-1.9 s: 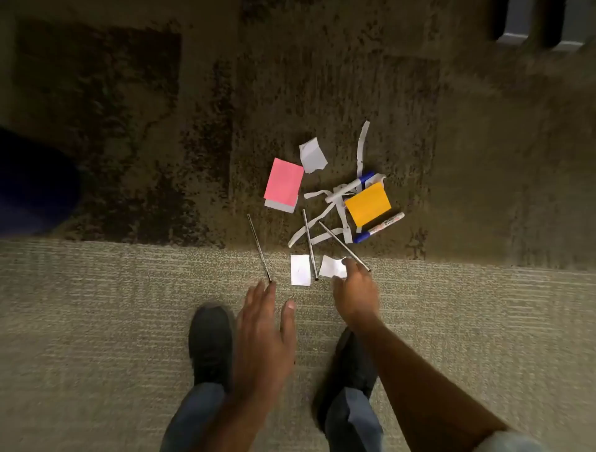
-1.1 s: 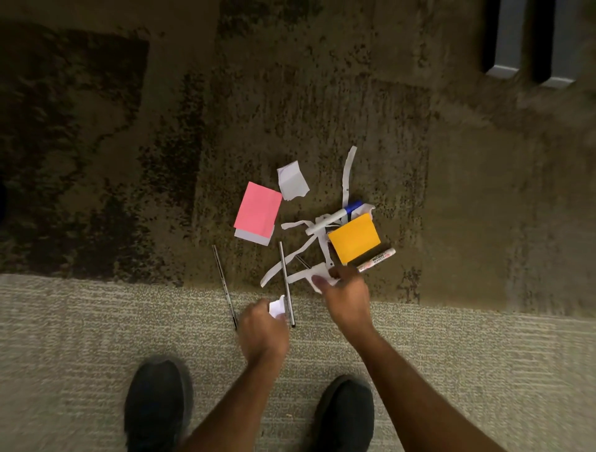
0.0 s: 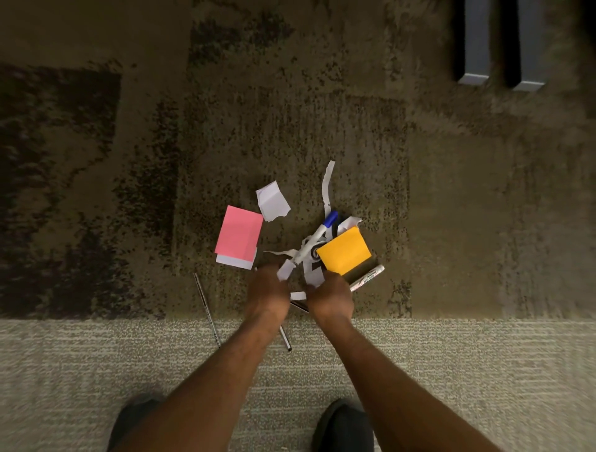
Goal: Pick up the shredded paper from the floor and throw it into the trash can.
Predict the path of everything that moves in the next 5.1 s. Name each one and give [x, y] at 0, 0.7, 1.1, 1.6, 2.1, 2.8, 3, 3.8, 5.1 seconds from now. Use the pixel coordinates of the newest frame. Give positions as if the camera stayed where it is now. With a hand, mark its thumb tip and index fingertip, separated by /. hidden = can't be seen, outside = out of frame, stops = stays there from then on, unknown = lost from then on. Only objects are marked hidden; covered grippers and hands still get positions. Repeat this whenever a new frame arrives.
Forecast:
bunch of white paper scraps: [285, 269] [202, 262] [222, 260] [239, 256] [240, 259] [212, 299] [49, 331] hidden hidden
bunch of white paper scraps and strips: [314, 273] [299, 289] [276, 254] [279, 255] [294, 279] [313, 299] [259, 293] outside hidden
left hand: [287, 264]/[290, 281] [216, 263]/[206, 266] [238, 263]/[218, 261] [250, 262]/[237, 262] [252, 255]/[239, 265] [236, 297]/[222, 300] [122, 319]/[113, 321] outside [231, 227]/[230, 222]
right hand: [310, 283]/[312, 282] [296, 300]/[302, 283] [280, 261]/[280, 245] [291, 261]/[287, 257] [288, 274]/[297, 285] [302, 283]/[306, 286] [242, 283]/[248, 296] outside [360, 233]/[360, 236]

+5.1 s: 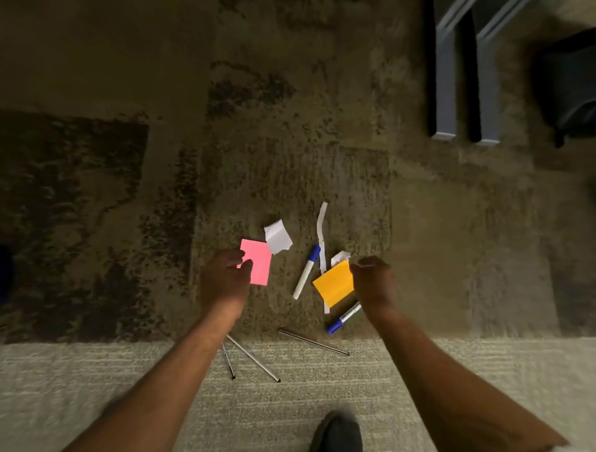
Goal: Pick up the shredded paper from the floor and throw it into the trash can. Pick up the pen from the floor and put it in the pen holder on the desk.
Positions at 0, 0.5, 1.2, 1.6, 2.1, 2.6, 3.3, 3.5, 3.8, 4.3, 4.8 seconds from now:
thin metallic pen: [228, 360] [228, 360] [228, 360] [228, 360] [228, 360] [228, 360] [228, 360] [228, 360] [228, 360] [228, 360] [216, 328]
torn white paper piece: [277, 237] [280, 235] [289, 237] [284, 244] [107, 262] outside outside hidden hidden hidden hidden
long white paper strip: [322, 247] [322, 247] [322, 246] [369, 243] [225, 230] outside outside outside outside hidden hidden
left hand: [248, 265]/[247, 260] [282, 240]/[268, 217] [284, 235]/[280, 232] [280, 244]/[279, 242] [96, 267]/[92, 263] outside outside outside outside [178, 376]/[180, 376] [230, 349]/[223, 355]
right hand: [352, 269]/[351, 270] [320, 264]/[331, 253] [323, 259]/[326, 256] [355, 251]/[359, 253] [186, 245]/[187, 240] outside outside outside outside [317, 344]/[311, 338] [318, 341]/[315, 337]

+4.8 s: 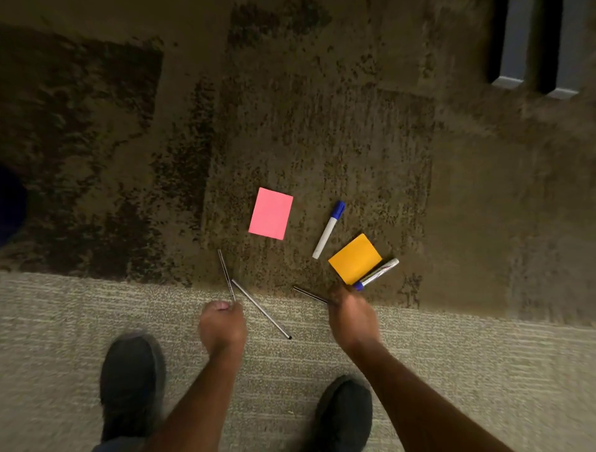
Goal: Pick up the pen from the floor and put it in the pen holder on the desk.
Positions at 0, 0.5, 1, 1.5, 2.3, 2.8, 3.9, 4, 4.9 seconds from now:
white marker with blue cap: [329, 229] [329, 229] [329, 229] [328, 229] [436, 76] hidden hidden hidden hidden
thin metallic pen: [227, 278] [239, 293] [251, 278] [251, 246] outside hidden hidden hidden hidden
thin metallic pen: [262, 309] [262, 309] [261, 279] [253, 246] [219, 51] hidden hidden hidden hidden
thin metallic pen: [319, 297] [320, 293] [333, 264] [338, 247] [432, 150] hidden hidden hidden hidden
left hand: [241, 300]/[233, 306] [242, 308]/[245, 310] [263, 294]/[258, 302] [263, 260]/[265, 258] [333, 3]/[337, 77] unknown
right hand: [335, 302]/[332, 298] [327, 301]/[328, 297] [333, 276]/[333, 273] [324, 232]/[333, 237] [410, 58]/[380, 96] unknown

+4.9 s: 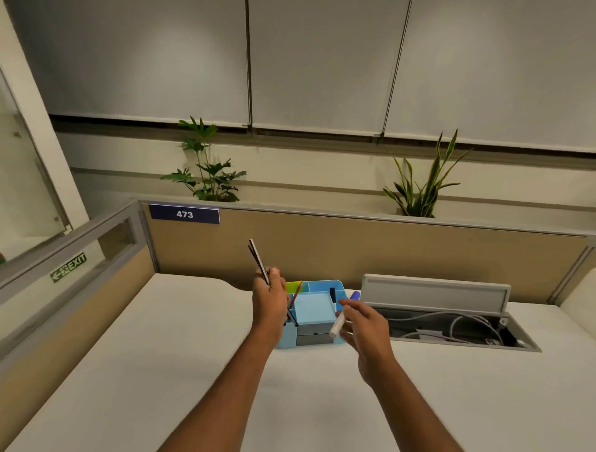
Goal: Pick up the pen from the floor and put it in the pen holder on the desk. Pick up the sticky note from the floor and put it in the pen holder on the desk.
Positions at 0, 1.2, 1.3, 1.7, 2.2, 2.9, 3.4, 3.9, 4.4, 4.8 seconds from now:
white marker with blue cap: [345, 315] [350, 291] [349, 292] [345, 296] [341, 299] [344, 303] stops
thin metallic pen: [260, 266] [281, 271] [276, 271] [278, 279] [273, 290] stops
thin metallic pen: [262, 264] [282, 270] [277, 269] [279, 278] [276, 290] stops
thin metallic pen: [258, 264] [280, 272] [276, 272] [277, 280] [274, 291] stops
left hand: [272, 267]/[280, 277] [288, 271]/[293, 275] [284, 272]/[290, 277] [288, 275]/[292, 279] [293, 281]/[280, 273] [280, 297]/[257, 286] outside unknown
right hand: [345, 310]/[339, 302] [348, 292]/[363, 276] [346, 293]/[361, 277] [340, 298]/[347, 290] [335, 298]/[345, 295] [355, 317]/[362, 310] outside/[539, 450] unknown

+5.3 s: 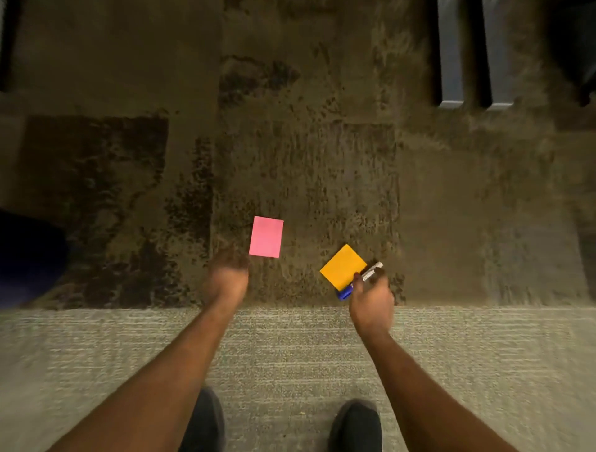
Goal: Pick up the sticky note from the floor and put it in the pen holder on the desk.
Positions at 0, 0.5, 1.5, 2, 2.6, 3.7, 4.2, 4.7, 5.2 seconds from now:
pink sticky note pad: [266, 237] [271, 233] [284, 213] hidden hidden hidden hidden hidden hidden
orange sticky note pad: [343, 267] [340, 258] [297, 218] hidden hidden hidden hidden hidden hidden
white marker with blue cap: [361, 280] [358, 263] [333, 242] hidden hidden hidden hidden hidden hidden
left hand: [246, 258]/[240, 260] [283, 245]/[255, 238] [281, 246]/[291, 232] unknown
right hand: [358, 275]/[373, 274] [332, 265]/[363, 274] [321, 236]/[324, 239] unknown

